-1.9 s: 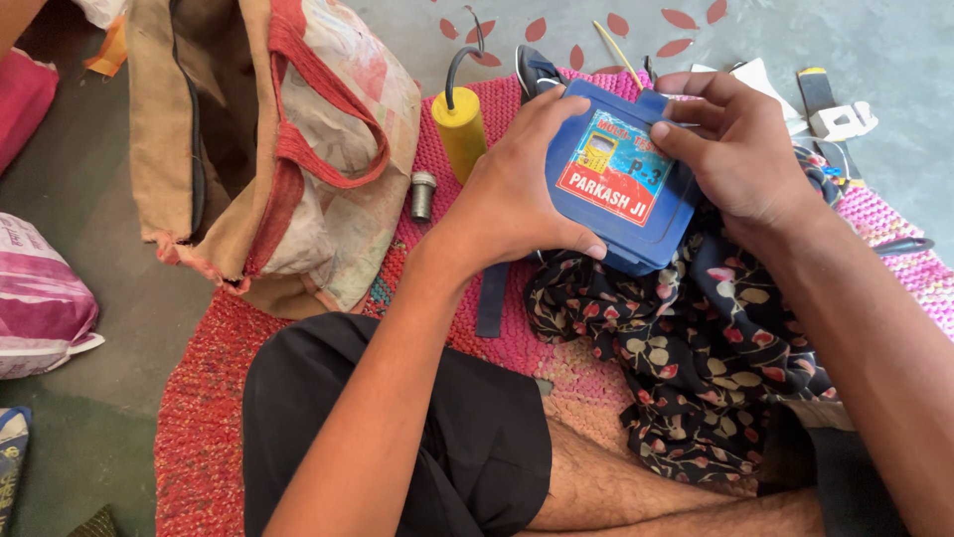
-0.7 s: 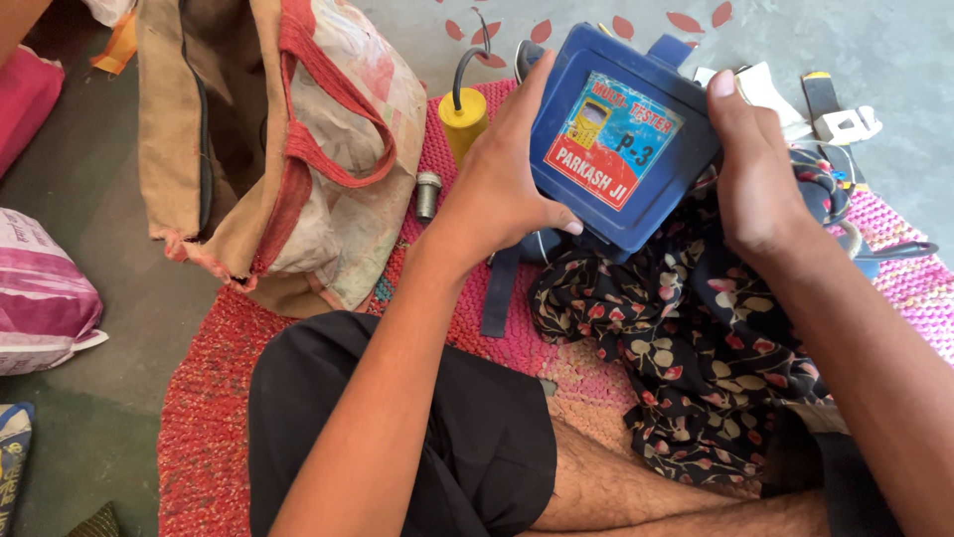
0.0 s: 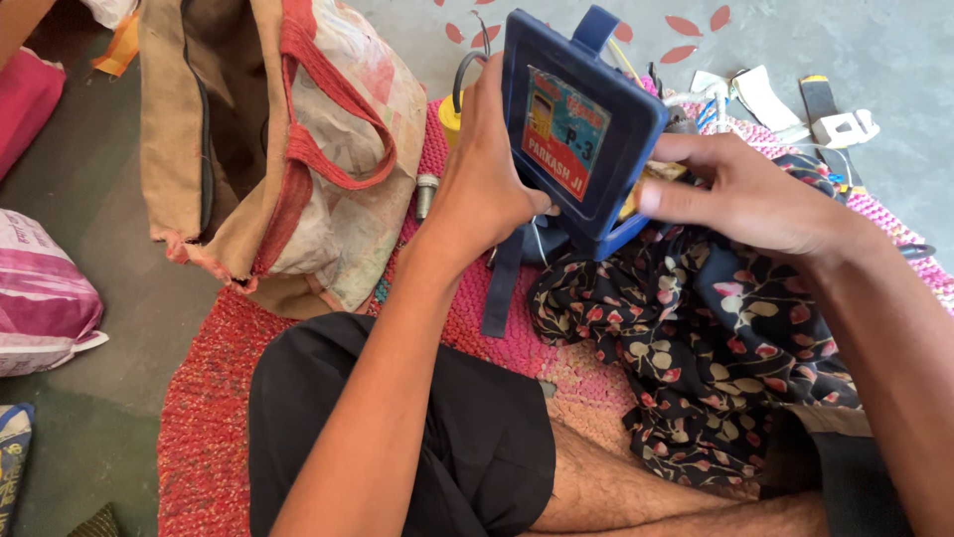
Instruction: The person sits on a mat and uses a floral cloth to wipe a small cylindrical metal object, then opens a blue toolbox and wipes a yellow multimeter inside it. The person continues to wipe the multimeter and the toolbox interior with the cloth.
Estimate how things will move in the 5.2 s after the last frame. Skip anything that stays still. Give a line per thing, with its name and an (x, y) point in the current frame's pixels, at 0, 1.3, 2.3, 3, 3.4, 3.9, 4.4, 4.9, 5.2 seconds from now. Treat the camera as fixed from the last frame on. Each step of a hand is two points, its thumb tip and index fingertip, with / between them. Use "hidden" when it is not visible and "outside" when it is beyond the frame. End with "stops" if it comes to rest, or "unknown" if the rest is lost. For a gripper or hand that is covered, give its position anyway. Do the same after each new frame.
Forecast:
blue plastic toolbox with hinged lid: (584, 142) (566, 149) (554, 173) (541, 180) (530, 180) stops
yellow multimeter: (638, 194) (624, 169) (605, 163) (603, 160) (604, 159) (607, 156) (602, 142) (622, 120) (629, 119)
left hand: (562, 205)/(503, 48) (569, 204)/(494, 48) (473, 103)/(435, 47) (473, 164)/(479, 160) (566, 206)/(556, 169) (589, 170)/(551, 146) (599, 177)/(558, 154) (592, 197)/(593, 150) (590, 176)/(592, 128)
right hand: (642, 197)/(613, 173) (586, 206)/(627, 148) (597, 204)/(622, 148) (596, 202)/(621, 153) (600, 196)/(624, 147) (604, 183)/(629, 142) (618, 151)/(635, 129) (636, 142)/(660, 120) (633, 173)/(666, 104)

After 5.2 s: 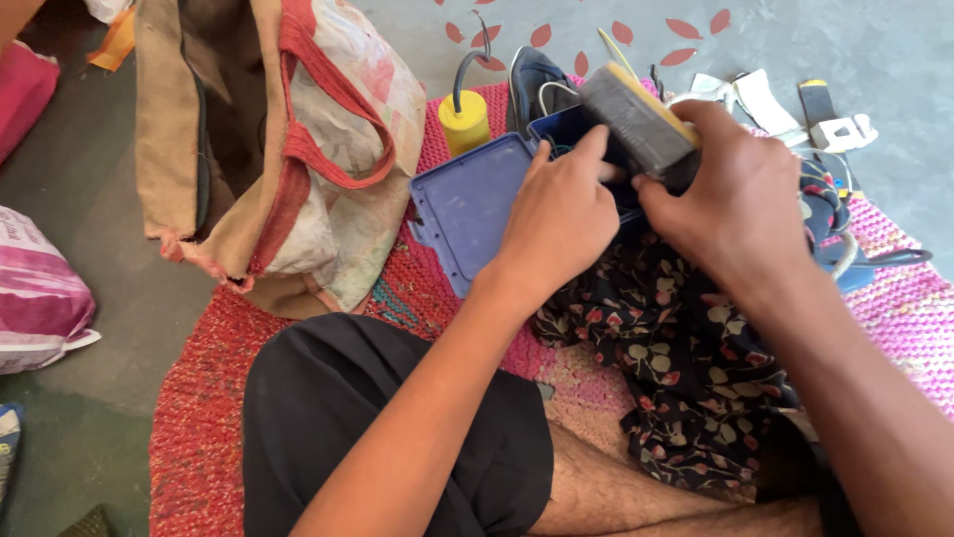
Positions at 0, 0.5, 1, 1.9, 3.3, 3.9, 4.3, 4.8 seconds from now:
yellow multimeter: (641, 122) (609, 141) (621, 162) (620, 183) (605, 150) (601, 138) (594, 148) (596, 155)
black floral cloth: (696, 346) (696, 346) (696, 346) (696, 346) (729, 305) (678, 312) (680, 312) (681, 321)
left hand: (600, 179)/(602, 130) (602, 116)/(589, 113) (589, 149)/(591, 142) (614, 149)/(601, 145) (591, 116)/(562, 132) (592, 113)/(555, 114) (585, 119)/(555, 125) (586, 121)/(563, 128)
right hand: (643, 177)/(679, 108) (632, 217)/(630, 131) (620, 182)/(667, 87) (630, 187)/(660, 115) (776, 159)/(765, 160) (631, 153)/(645, 129) (657, 167)/(654, 131) (636, 192)/(625, 160)

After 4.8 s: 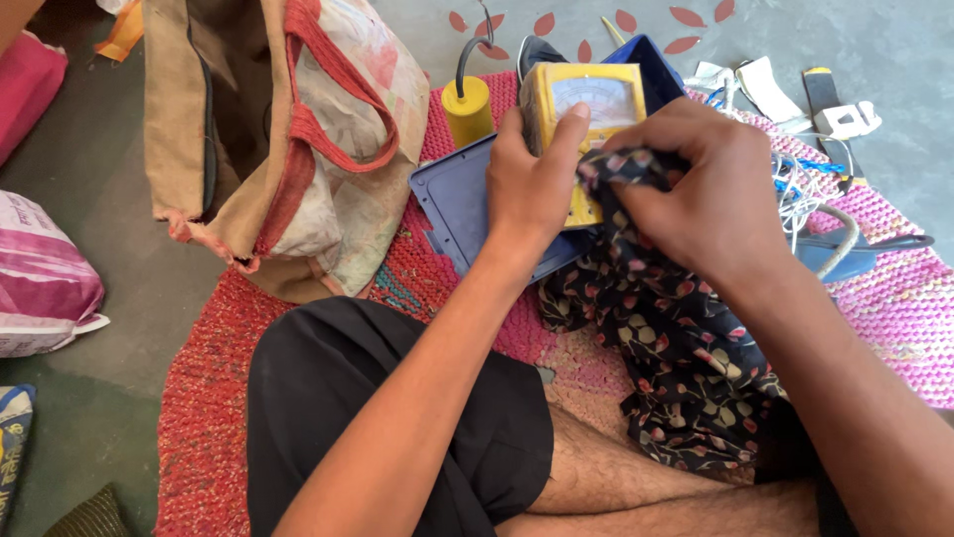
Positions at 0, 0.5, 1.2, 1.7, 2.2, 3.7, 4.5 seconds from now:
yellow multimeter: (590, 143) (594, 144) (590, 146) (566, 143) (551, 139) (576, 150) (582, 150)
left hand: (580, 109)/(558, 117) (584, 112)/(563, 111) (583, 117)/(566, 104) (553, 109)/(546, 97) (533, 103)/(537, 92) (554, 110)/(551, 104) (566, 112)/(563, 110)
right hand: (629, 178)/(619, 147) (620, 190)/(610, 160) (641, 172)/(624, 139) (607, 184)/(593, 148) (649, 124)/(646, 94) (626, 203)/(602, 175) (637, 164)/(627, 146)

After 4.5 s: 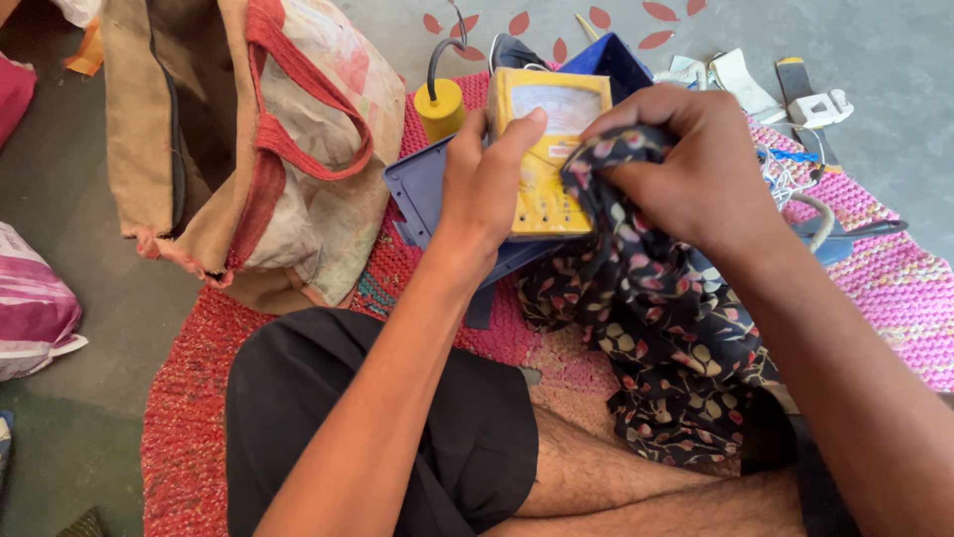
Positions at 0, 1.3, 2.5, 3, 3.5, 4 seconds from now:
yellow multimeter: (552, 152) (550, 153) (562, 176) (564, 186) (569, 180) (564, 186)
left hand: (533, 114)/(532, 112) (531, 114)/(531, 109) (548, 136)/(550, 135) (556, 145)/(555, 140) (561, 143)/(555, 140) (563, 148)/(559, 138)
right hand: (607, 164)/(596, 147) (616, 190)/(598, 159) (623, 146)/(620, 125) (630, 130)/(632, 114) (629, 150)/(628, 128) (637, 130)/(633, 114)

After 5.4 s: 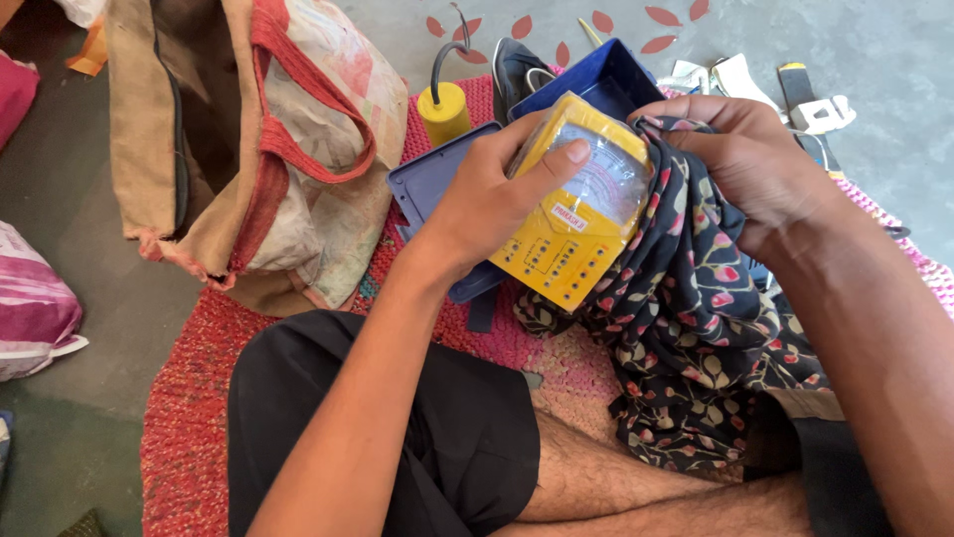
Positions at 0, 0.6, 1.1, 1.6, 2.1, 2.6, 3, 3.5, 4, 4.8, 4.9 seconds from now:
yellow multimeter: (572, 201) (571, 200) (564, 161) (574, 164) (580, 167) (589, 187) (594, 201) (577, 183) (587, 190) (588, 191) (580, 182)
black floral cloth: (683, 295) (682, 295) (667, 283) (660, 282) (668, 282) (677, 282) (679, 279) (675, 285) (675, 281) (674, 283) (667, 286)
left hand: (581, 154)/(589, 127) (568, 145)/(582, 128) (526, 108)/(538, 99) (584, 126)/(568, 101) (586, 110)/(594, 80) (607, 131)/(609, 109) (627, 155)/(597, 108) (580, 114)/(604, 110) (592, 127)/(605, 127) (588, 130)/(597, 125) (572, 117)/(588, 121)
right hand: (655, 144)/(634, 130) (649, 137)/(621, 122) (635, 131)/(621, 132) (631, 113)/(624, 102) (620, 115)/(629, 109) (634, 118)/(651, 114) (658, 93)/(667, 97) (612, 115)/(634, 112) (634, 94)/(650, 101) (631, 95)/(645, 95) (609, 111)/(621, 104)

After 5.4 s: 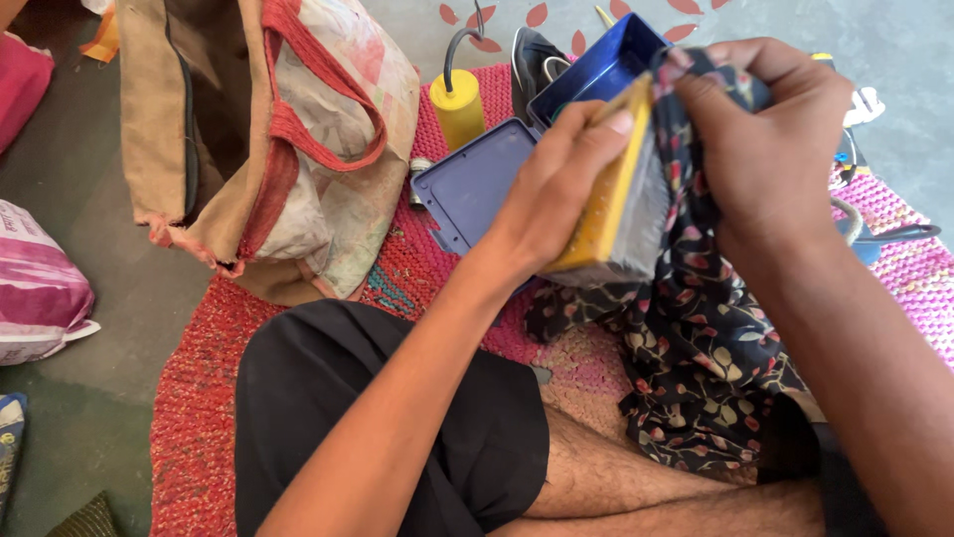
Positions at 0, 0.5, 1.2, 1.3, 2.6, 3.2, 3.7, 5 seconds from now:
yellow multimeter: (611, 185) (593, 163) (569, 150) (554, 143) (595, 123) (604, 133) (572, 118) (571, 128)
black floral cloth: (695, 277) (678, 283) (673, 288) (671, 289) (683, 272) (689, 271) (669, 279) (660, 285)
left hand: (615, 122)/(624, 120) (579, 94)/(598, 103) (563, 82)/(548, 94) (546, 75)/(531, 89) (560, 72)/(558, 132) (580, 91)/(574, 143) (544, 78)/(549, 119) (542, 89)/(545, 125)
right hand: (668, 68)/(677, 73) (615, 116)/(623, 106) (596, 157)/(603, 139) (599, 182)/(603, 154) (675, 65)/(705, 59) (698, 52)/(710, 60) (643, 85)/(654, 87) (653, 82)/(661, 86)

